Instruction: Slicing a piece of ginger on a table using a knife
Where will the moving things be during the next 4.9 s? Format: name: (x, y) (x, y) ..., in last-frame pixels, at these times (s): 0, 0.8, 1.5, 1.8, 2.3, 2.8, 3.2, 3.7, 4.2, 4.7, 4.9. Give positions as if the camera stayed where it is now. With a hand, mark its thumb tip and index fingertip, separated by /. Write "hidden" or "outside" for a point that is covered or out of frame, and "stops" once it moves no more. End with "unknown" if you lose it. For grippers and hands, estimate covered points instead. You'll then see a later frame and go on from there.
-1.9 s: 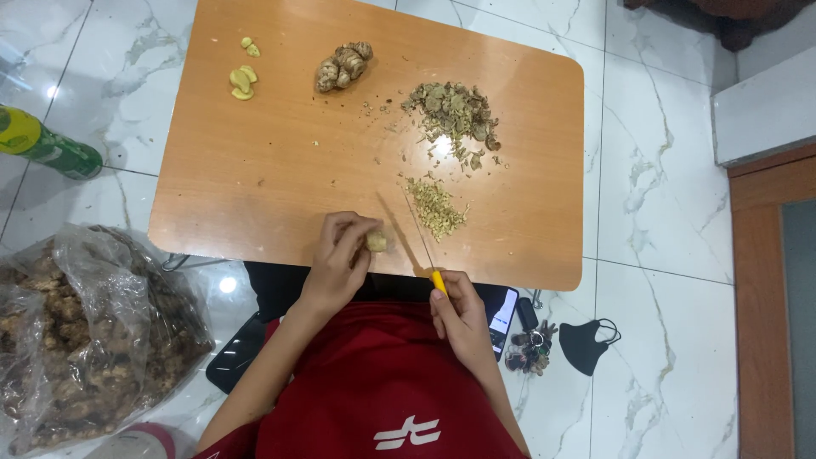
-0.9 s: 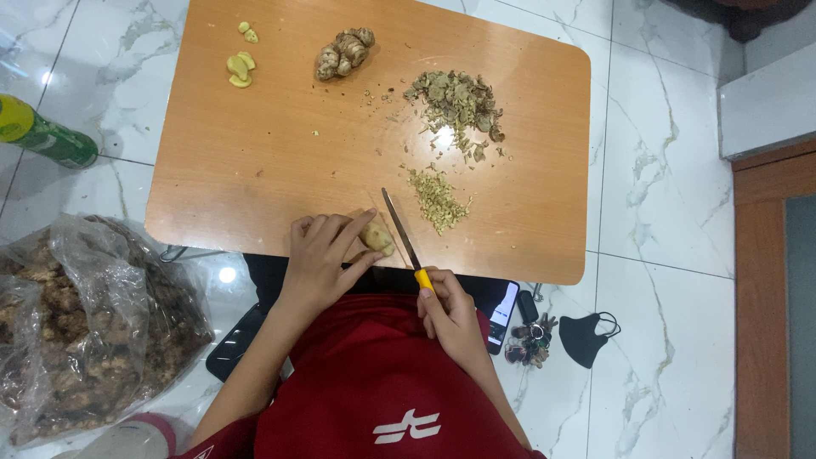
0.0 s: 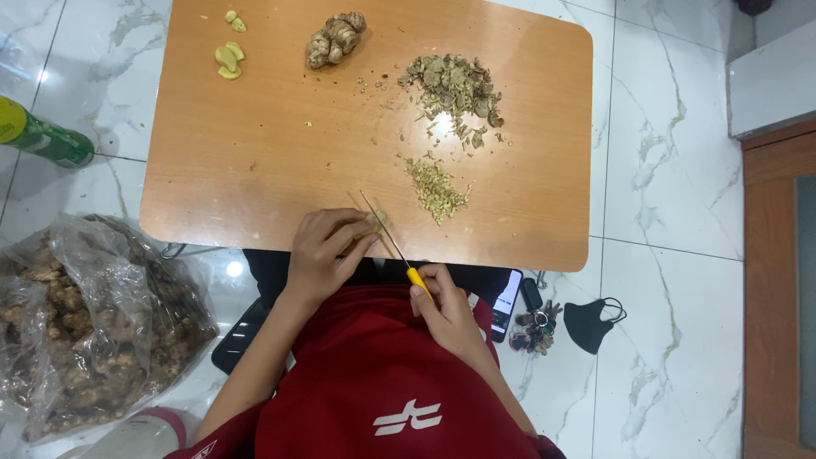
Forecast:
yellow-handled knife: (400, 252) (398, 252) (399, 254) (394, 245) (391, 239) (422, 252) (438, 238) (453, 243) (457, 242) (430, 252) (428, 253)
large peeled ginger piece: (371, 224) (370, 223) (369, 224) (366, 222) (371, 223) (362, 224) (360, 221) (359, 218) (357, 215) (353, 221) (348, 228)
left hand: (375, 236)/(374, 227) (373, 232)/(372, 228) (376, 234)/(372, 232) (374, 232)/(370, 230) (377, 232)/(372, 230) (371, 229)/(363, 212) (374, 228)/(378, 218) (385, 205)/(388, 201) (365, 230)/(370, 201) (337, 235)/(347, 193) (336, 237)/(339, 196)
right hand: (415, 286)/(412, 280) (415, 286)/(419, 285) (411, 283)/(424, 288) (401, 271)/(418, 273) (404, 269)/(415, 265) (431, 283)/(435, 287) (445, 265)/(443, 275) (458, 269)/(452, 280) (460, 274)/(459, 287) (443, 279)/(443, 281) (444, 280)/(449, 270)

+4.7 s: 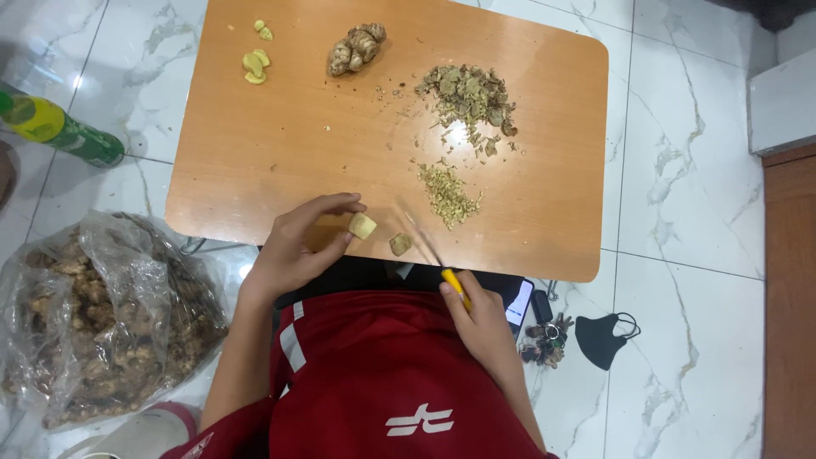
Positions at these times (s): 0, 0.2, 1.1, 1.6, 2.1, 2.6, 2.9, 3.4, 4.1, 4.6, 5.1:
yellow-handled knife: (436, 258) (434, 259) (473, 249) (460, 251) (439, 262) (434, 268) (432, 269) (430, 272) (420, 266) (412, 259) (425, 267)
large peeled ginger piece: (361, 226) (356, 232) (309, 213) stops
left hand: (345, 239)/(356, 198) (344, 241)/(348, 201) (398, 252)/(401, 240) (416, 265)/(418, 247) (400, 244)/(408, 231) (398, 238)/(401, 240) stops
right hand: (448, 285)/(448, 287) (449, 286)/(455, 276) (482, 277)/(470, 280) (472, 280)/(463, 283) (451, 287)/(443, 295) (446, 294)/(440, 300) (447, 296)/(441, 298) (439, 301)/(448, 303) (429, 293)/(442, 294) (420, 284)/(429, 276) (432, 294)/(439, 296)

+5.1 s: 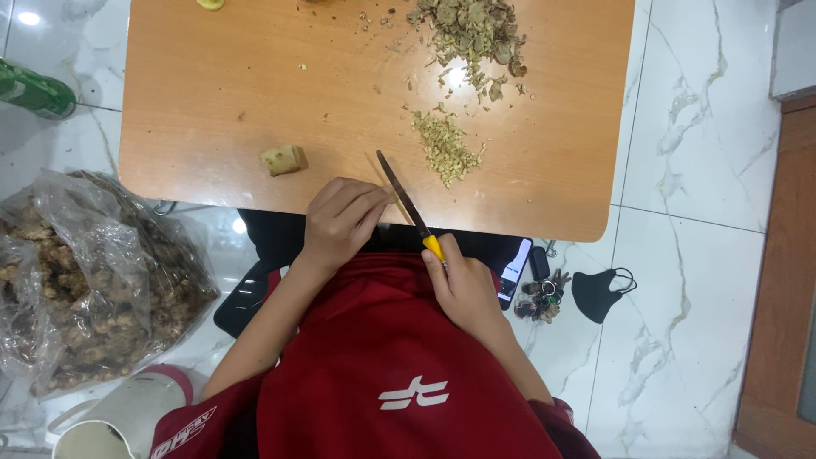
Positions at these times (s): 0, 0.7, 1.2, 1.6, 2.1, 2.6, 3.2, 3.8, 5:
small peeled ginger piece: (390, 198) (391, 197) (390, 199) (390, 196) (386, 194) (380, 188) (378, 190) (377, 191) (371, 186)

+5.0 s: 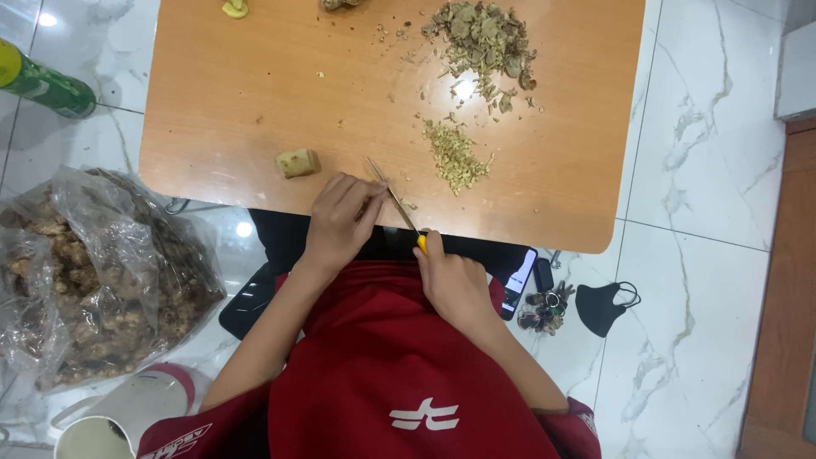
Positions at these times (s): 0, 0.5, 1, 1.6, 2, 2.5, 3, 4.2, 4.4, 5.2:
yellow-handled knife: (411, 223) (431, 212) (458, 207) (477, 205) (492, 203) (432, 179) (425, 130) (482, 194) (466, 226) (444, 230)
small peeled ginger piece: (381, 187) (393, 184) (405, 180) hidden hidden hidden (403, 192) (411, 188) (413, 194) (406, 204)
left hand: (382, 189)/(384, 193) (383, 189)/(386, 188) (394, 192)/(404, 179) (443, 196)/(415, 154) (414, 176)/(427, 150) (404, 160)/(402, 156) (398, 191)/(403, 191) (402, 195)/(409, 193) (412, 198)/(407, 192) (418, 194)/(418, 191)
right hand: (420, 251)/(433, 245) (437, 243)/(449, 241) (461, 241)/(463, 242) (480, 243)/(467, 247) (463, 249)/(477, 245) (416, 205)/(430, 207) (418, 169)/(426, 166) (479, 225)/(475, 232) (468, 255)/(468, 265) (446, 253)/(453, 258)

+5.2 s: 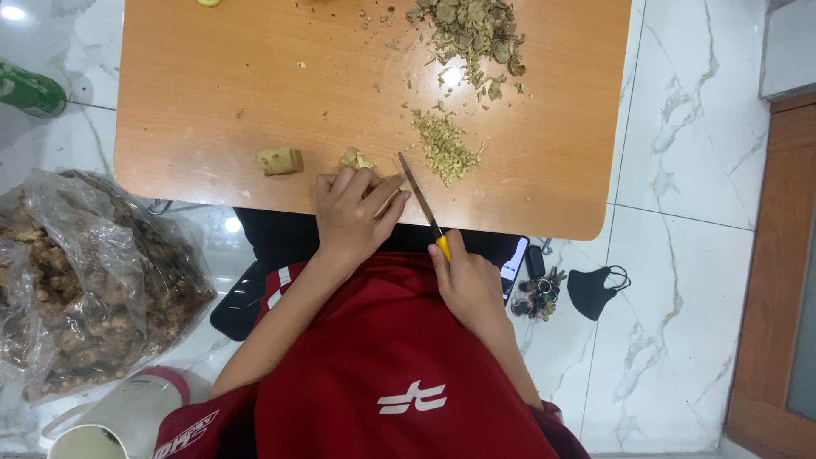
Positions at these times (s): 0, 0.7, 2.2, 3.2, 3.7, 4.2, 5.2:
yellow-handled knife: (432, 222) (430, 220) (419, 212) (426, 208) (424, 211) (420, 212) (427, 212)
right hand: (435, 246)/(442, 250) (429, 241)/(441, 248) (421, 234)/(432, 228) (424, 230)/(433, 230) (422, 234)/(435, 238) (421, 233)/(433, 228) (427, 235)/(438, 239)

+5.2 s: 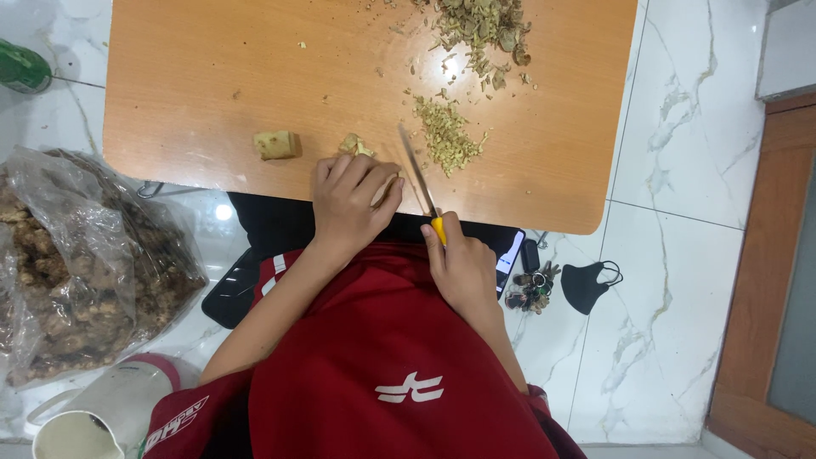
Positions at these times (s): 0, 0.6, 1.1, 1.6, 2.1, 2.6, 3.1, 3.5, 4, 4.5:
right hand: (429, 226)/(439, 230) (422, 225)/(432, 218) stops

